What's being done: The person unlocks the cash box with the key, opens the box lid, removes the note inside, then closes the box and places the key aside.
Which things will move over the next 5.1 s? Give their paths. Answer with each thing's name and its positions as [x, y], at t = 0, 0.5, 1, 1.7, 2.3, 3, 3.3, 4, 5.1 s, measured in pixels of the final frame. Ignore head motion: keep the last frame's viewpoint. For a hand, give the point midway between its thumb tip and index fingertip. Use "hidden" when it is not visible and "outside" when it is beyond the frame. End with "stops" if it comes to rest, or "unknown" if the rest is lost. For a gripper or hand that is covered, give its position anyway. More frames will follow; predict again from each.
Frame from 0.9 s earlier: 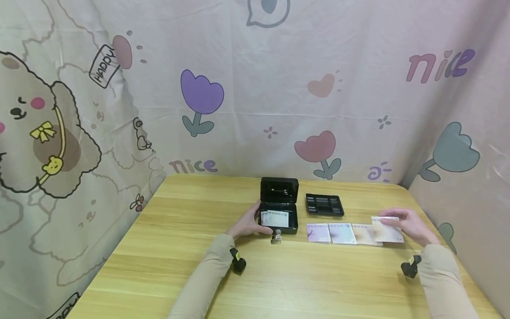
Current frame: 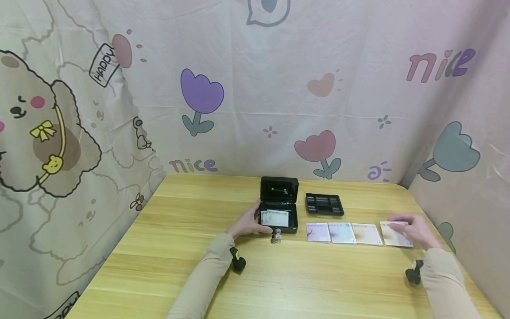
right hand: [388, 226] [384, 228] [384, 228] [382, 223] [364, 212] [336, 211] [322, 214] [295, 213] [272, 212]

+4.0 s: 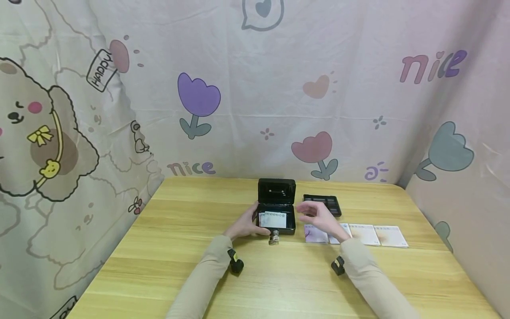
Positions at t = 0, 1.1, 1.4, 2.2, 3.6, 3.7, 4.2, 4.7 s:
right hand: [293, 214] [270, 214] stops

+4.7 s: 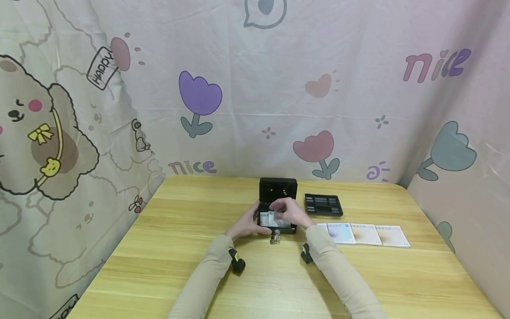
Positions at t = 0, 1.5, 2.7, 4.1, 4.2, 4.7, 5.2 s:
pale green note pad: [278, 220] [287, 216] [317, 246] [321, 257] [321, 257] [321, 258] [318, 261]
right hand: [268, 215] [277, 205] [307, 237] [311, 252] [311, 252] [312, 253] [306, 243]

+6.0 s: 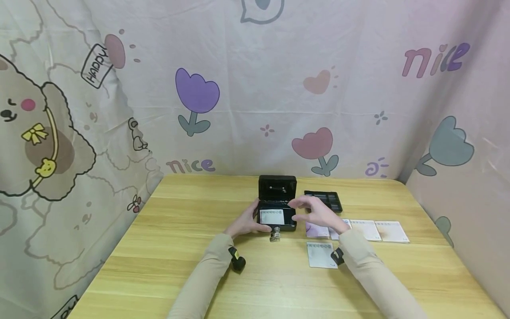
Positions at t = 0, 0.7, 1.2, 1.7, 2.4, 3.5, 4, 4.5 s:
pale green note pad: [272, 217] [272, 217] [272, 217] [272, 217] [273, 216] [277, 211] [289, 214] [312, 221]
right hand: [286, 214] [269, 210] [267, 215] [267, 217] [266, 214] [271, 204] [283, 207] [307, 214]

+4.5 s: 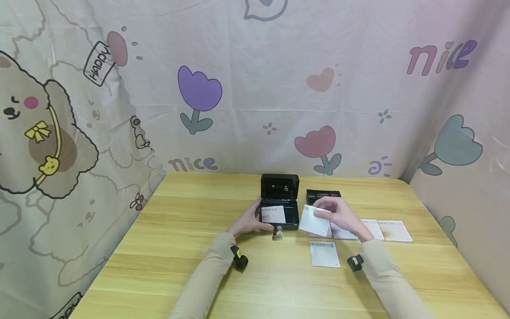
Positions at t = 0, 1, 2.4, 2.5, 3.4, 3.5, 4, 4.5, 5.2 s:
pale green note pad: [315, 221] [351, 242] [354, 256] stops
right hand: [310, 213] [344, 234] [346, 250] [346, 250] [307, 213] [300, 212] [273, 209] [266, 213] [265, 213]

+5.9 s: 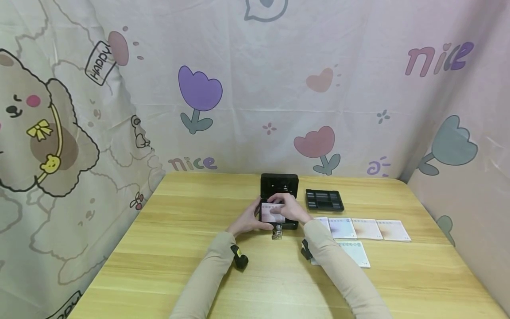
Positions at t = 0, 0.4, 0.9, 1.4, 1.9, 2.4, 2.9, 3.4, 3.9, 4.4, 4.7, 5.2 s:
pink note pad: [273, 213] [274, 211] [278, 206] [295, 212] [316, 218] [343, 222] [370, 231] [384, 241] [385, 251] stops
right hand: [264, 208] [266, 206] [271, 198] [287, 203] [308, 208] [335, 213] [361, 222] [375, 233] [376, 243] [376, 246] [375, 246] [373, 237]

